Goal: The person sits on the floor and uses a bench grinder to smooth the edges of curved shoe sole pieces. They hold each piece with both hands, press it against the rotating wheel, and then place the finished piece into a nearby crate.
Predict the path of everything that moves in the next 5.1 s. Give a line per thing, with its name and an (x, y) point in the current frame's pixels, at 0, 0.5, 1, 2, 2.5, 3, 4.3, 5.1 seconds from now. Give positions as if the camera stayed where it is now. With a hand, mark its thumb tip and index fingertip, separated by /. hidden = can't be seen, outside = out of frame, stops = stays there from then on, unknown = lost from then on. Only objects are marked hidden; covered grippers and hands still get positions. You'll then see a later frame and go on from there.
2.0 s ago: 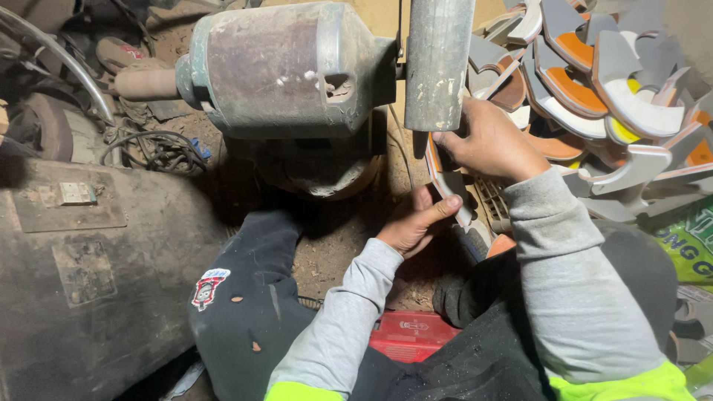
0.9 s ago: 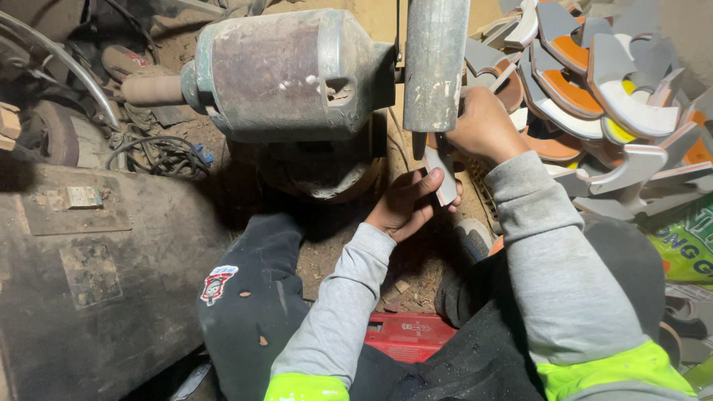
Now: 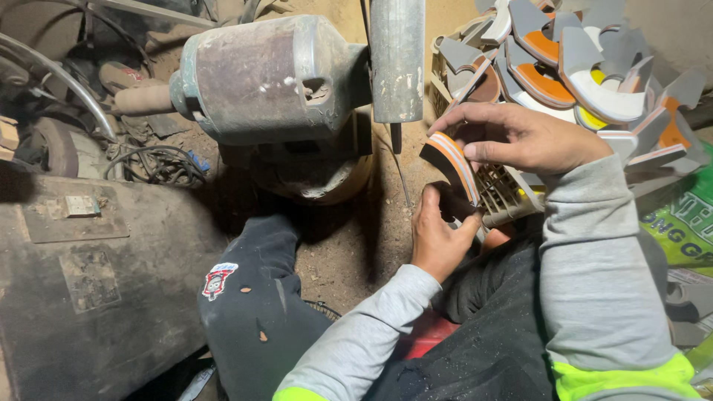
curved grey and orange layered sole piece: (455, 169) (439, 166) (423, 145) (426, 166) (421, 155) (424, 157) (435, 160) (425, 164)
left hand: (476, 213)/(451, 188) (481, 205)/(489, 195) (492, 188)/(497, 175) (431, 190)/(437, 170) (419, 167)/(423, 155) (429, 174)/(437, 162) (438, 195)/(433, 185) (433, 169)/(442, 167)
right hand: (463, 160)/(433, 132) (433, 162)/(447, 149) (436, 156)/(443, 137) (419, 132)/(424, 122) (422, 107)/(430, 107) (421, 111)/(428, 112) (445, 154)/(437, 141) (415, 118)/(432, 111)

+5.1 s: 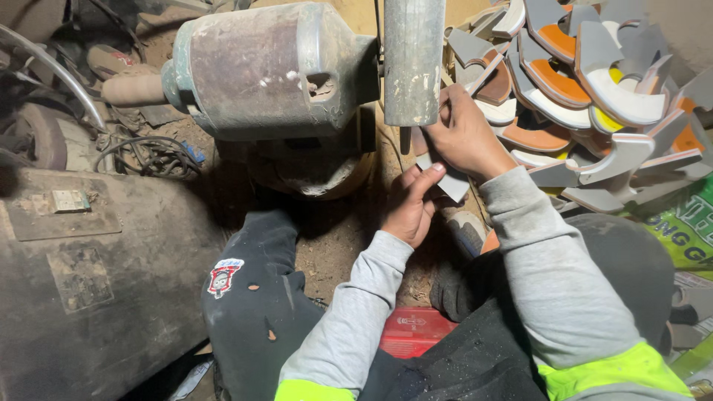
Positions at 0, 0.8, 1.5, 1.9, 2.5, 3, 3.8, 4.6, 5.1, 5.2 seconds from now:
curved grey and orange layered sole piece: (429, 162) (447, 167) (429, 157) (442, 169) (430, 151) (424, 146) (414, 158) (404, 175) (415, 152) (416, 151)
left hand: (438, 168)/(446, 165) (471, 201)/(475, 196) (423, 208)/(405, 186) (432, 216)/(419, 191) (419, 189)/(414, 177) (413, 178)/(404, 173) (390, 187)/(394, 170) (373, 207)/(376, 192) (409, 177)/(405, 166) (408, 178)/(405, 165)
right hand: (420, 113)/(437, 106) (455, 141)/(452, 135) (459, 140)/(466, 118) (481, 153)/(463, 125) (457, 148)/(455, 105) (442, 139)/(454, 95) (430, 141)/(448, 101) (417, 172)/(431, 146) (431, 131)/(448, 88) (432, 131)/(448, 87)

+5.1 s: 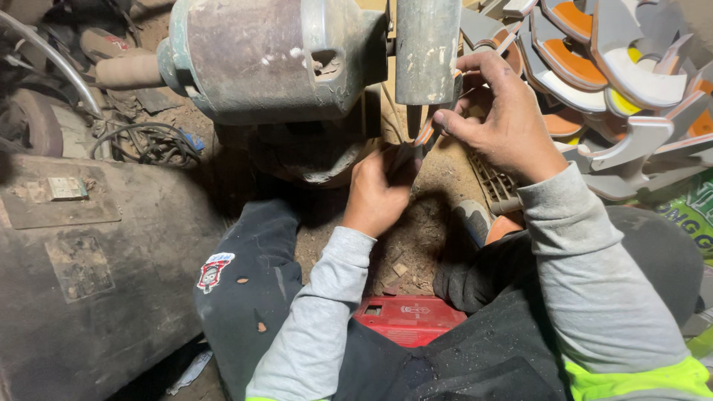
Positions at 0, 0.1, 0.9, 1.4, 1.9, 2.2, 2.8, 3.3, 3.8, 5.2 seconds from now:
curved grey and orange layered sole piece: (421, 137) (422, 136) (409, 152) (412, 151) (423, 137) (417, 142) (400, 168) (422, 146) (422, 138) (417, 147)
left hand: (415, 163)/(411, 152) (414, 164)/(411, 151) (372, 175)/(373, 181) (374, 183)/(382, 170) (405, 170)/(410, 148) (390, 176)/(400, 155) (370, 190)/(373, 178) (392, 183)/(397, 168) (414, 165)/(412, 153) (390, 153)/(396, 156)
right hand: (439, 116)/(457, 70) (440, 115)/(457, 69) (422, 137)/(443, 108) (430, 145)/(443, 124) (441, 118)/(460, 74) (430, 124)/(452, 85) (428, 169)/(435, 145) (448, 133)/(456, 102) (439, 117)/(458, 69) (448, 109)/(460, 81)

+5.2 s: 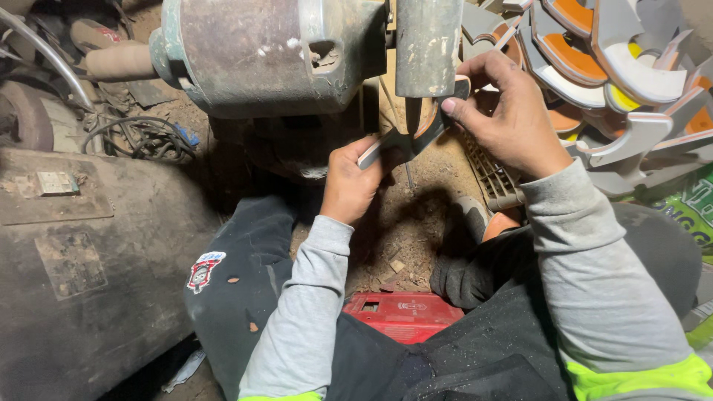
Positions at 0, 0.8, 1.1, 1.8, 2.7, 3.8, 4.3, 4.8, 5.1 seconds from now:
curved grey and orange layered sole piece: (416, 143) (392, 164) (413, 145) (399, 168) (404, 154) (421, 145) (419, 143) (395, 167) (391, 165)
left hand: (388, 149)/(394, 152) (366, 172)/(363, 155) (380, 150)/(384, 142) (362, 164)/(369, 155) (366, 150)/(378, 143) (381, 153)/(402, 148) (379, 150)/(396, 145) (359, 160)/(372, 156) (367, 166)/(367, 151)
right hand: (447, 104)/(459, 76) (435, 157)/(440, 147) (452, 106)/(457, 92) (440, 142)/(446, 131) (436, 116)/(441, 109) (452, 106)/(452, 105) (443, 103)/(446, 105) (425, 148)/(438, 147) (431, 166)/(435, 166)

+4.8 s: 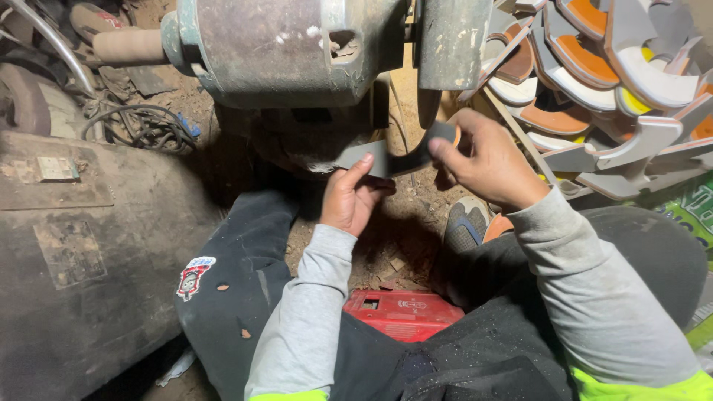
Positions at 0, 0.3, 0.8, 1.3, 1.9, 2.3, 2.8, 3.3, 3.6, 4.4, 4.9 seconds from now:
curved grey and orange layered sole piece: (401, 164) (399, 161) (429, 141) (426, 141) (395, 168) (408, 156) (428, 137) (413, 147) (400, 164) (429, 137) (410, 147)
left hand: (365, 155)/(378, 153) (374, 162)/(374, 146) (395, 146)/(417, 145) (390, 146)/(411, 145) (363, 154)/(372, 148) (385, 155)/(382, 140) (400, 145)/(419, 148) (382, 151)/(396, 152) (373, 160)/(381, 159) (409, 151)/(418, 144) (385, 158)/(397, 154)
right hand: (433, 146)/(446, 145) (439, 164)/(442, 164) (471, 97)/(477, 108) (462, 97)/(473, 112) (433, 161)/(443, 169) (457, 147)/(464, 146) (473, 93)/(479, 101) (448, 118)/(456, 122) (438, 144)/(452, 151) (472, 99)/(479, 91) (447, 119)/(454, 111)

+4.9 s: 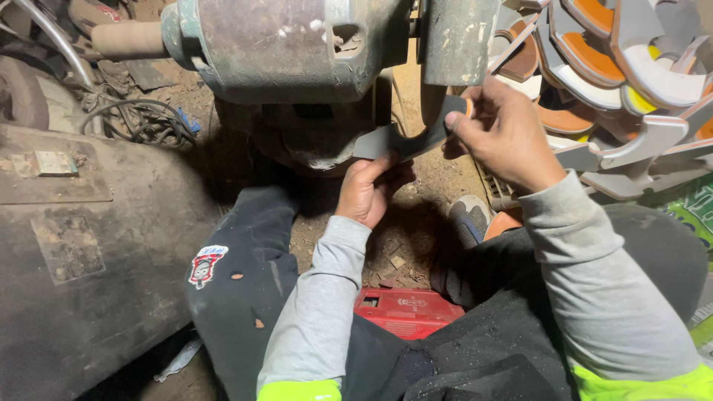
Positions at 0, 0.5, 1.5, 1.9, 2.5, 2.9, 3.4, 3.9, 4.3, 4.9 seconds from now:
curved grey and orange layered sole piece: (412, 145) (401, 153) (417, 137) (396, 160) (415, 146) (431, 135) (431, 134) (416, 144) (397, 154) (432, 133)
left hand: (387, 155)/(398, 151) (383, 173)/(385, 152) (392, 147)/(400, 138) (371, 158)/(376, 147) (387, 148)/(396, 145) (405, 148)/(422, 147) (410, 145)/(422, 141) (387, 156)/(397, 156) (373, 157)/(375, 145) (408, 141)/(418, 139)
right hand: (450, 116)/(457, 108) (447, 160)/(453, 144) (460, 109)/(465, 93) (435, 153)/(442, 148) (466, 127)/(470, 131) (476, 92)/(483, 109) (477, 87)/(483, 103) (453, 110)/(459, 119) (439, 162)/(445, 159) (480, 100)/(488, 110)

